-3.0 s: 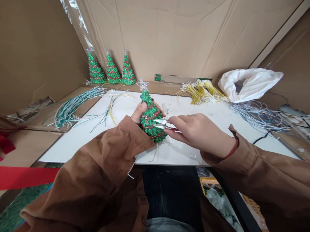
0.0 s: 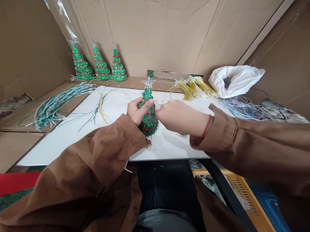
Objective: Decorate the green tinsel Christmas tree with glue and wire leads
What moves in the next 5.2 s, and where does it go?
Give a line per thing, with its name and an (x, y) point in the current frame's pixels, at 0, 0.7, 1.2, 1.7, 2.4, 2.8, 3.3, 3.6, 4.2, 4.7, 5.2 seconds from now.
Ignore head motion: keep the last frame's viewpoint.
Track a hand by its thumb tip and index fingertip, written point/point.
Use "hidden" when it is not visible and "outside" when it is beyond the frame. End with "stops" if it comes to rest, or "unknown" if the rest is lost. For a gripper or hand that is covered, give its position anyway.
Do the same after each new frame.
red-handled pliers: hidden hidden hidden (157, 112) (157, 114) (156, 112) (155, 114) (154, 115) (162, 116) (168, 116) (158, 116)
right hand: (160, 117)/(164, 120) (166, 113)/(165, 118) (163, 112)/(163, 113) (160, 113)/(162, 117) (157, 115)/(164, 118) (161, 116)/(164, 120) (156, 117)/(162, 122) (155, 117)/(162, 124) (161, 114)/(163, 118) (158, 114)/(162, 119) (157, 116)/(160, 117)

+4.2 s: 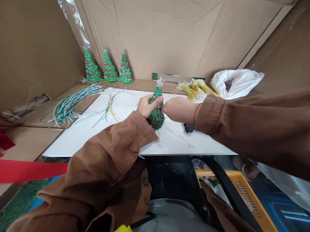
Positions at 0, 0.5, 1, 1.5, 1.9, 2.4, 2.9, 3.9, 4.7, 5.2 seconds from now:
green tinsel Christmas tree with star: (156, 110) (157, 112) (158, 112) (161, 117) (156, 114) (155, 116) (156, 114) (153, 110) (155, 113) (154, 113)
red-handled pliers: (168, 114) (174, 115) (165, 115) (169, 119) (170, 122) (165, 119) hidden hidden (164, 111) (174, 112)
left hand: (164, 98)/(159, 105) (163, 100)/(159, 107) (165, 101)/(160, 107) (167, 104)/(163, 110) (154, 95)/(164, 106) (151, 98)/(164, 107) (161, 99)/(162, 108) (159, 96)/(154, 104) (160, 100)/(156, 108) (159, 100)/(157, 107)
right hand: (168, 113)/(169, 117) (165, 113)/(169, 117) (164, 114)/(167, 115) (169, 119)/(173, 120) (168, 124)/(179, 130) (165, 122)/(172, 131) (168, 122)/(167, 124) (160, 113)/(159, 114) (163, 116)/(167, 122) (174, 112)/(168, 111)

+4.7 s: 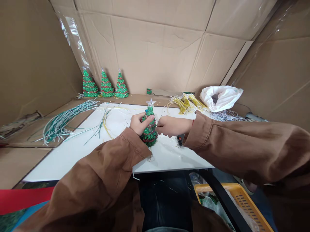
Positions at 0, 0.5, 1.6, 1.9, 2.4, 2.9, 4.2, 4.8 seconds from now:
red-handled pliers: (158, 126) (165, 128) stops
right hand: (157, 131)/(161, 137) (166, 128)/(160, 127) (175, 172)/(154, 176) (176, 173)/(154, 181) (179, 173)/(154, 180) (180, 176)/(153, 181) (175, 186)/(149, 190) (176, 185)/(152, 194)

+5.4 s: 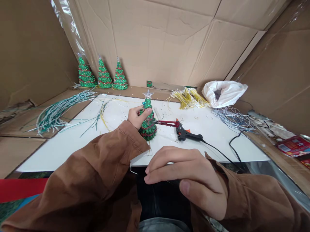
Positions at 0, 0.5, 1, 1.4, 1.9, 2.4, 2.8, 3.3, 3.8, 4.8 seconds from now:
red-handled pliers: (166, 122) (166, 122) (166, 122) (166, 122) (160, 128) (158, 127) (156, 126) (156, 123) (157, 125) (161, 125)
left hand: (152, 109)/(149, 116) (152, 109)/(149, 116) (152, 109)/(150, 115) (152, 108)/(150, 115) (156, 113)/(155, 118) (156, 113)/(155, 118) (156, 112)/(154, 117) (155, 112)/(152, 118) (155, 112)/(154, 117) (156, 112)/(155, 117)
right hand: (181, 186)/(145, 190) (180, 180)/(146, 187) (175, 135)/(173, 144) (165, 126)/(167, 124) (159, 126)/(162, 132) (159, 127)/(161, 133) (165, 130)/(164, 131) (165, 125)/(165, 127) (167, 129)/(166, 132) (167, 130)/(165, 134)

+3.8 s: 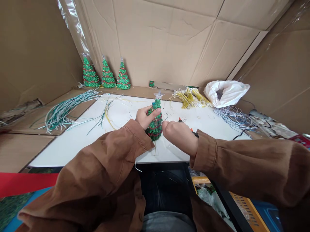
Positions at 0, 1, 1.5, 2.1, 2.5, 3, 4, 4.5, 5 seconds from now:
red-handled pliers: (162, 122) (166, 122) (166, 121) (167, 122) (168, 122) (169, 123) (171, 129) (164, 124) (167, 124)
left hand: (160, 109)/(158, 115) (161, 109)/(159, 115) (161, 109)/(158, 116) (161, 110)/(158, 116) (161, 110)/(158, 117) (156, 109)/(159, 116) (154, 109)/(163, 118) (160, 108)/(161, 117) (158, 108)/(156, 116)
right hand: (171, 126)/(170, 129) (172, 127)/(169, 131) (172, 128)/(169, 131) (169, 124)/(170, 126) (170, 124)/(169, 125) (173, 124)/(178, 133) (169, 133)/(174, 138) (172, 129)/(171, 132) (164, 124)/(169, 130)

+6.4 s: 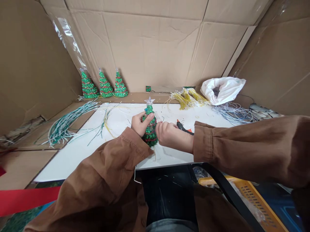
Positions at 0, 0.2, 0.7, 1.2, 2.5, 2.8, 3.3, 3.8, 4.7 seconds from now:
red-handled pliers: hidden hidden hidden (159, 124) (162, 131) (160, 131) hidden hidden hidden
right hand: (163, 129)/(162, 128) (161, 128)/(160, 128) (162, 125)/(163, 128) (159, 126)/(164, 129) (157, 129)/(162, 132) (159, 130)/(161, 133) (164, 135)/(162, 140) (166, 134)/(165, 138) (163, 131)/(163, 132)

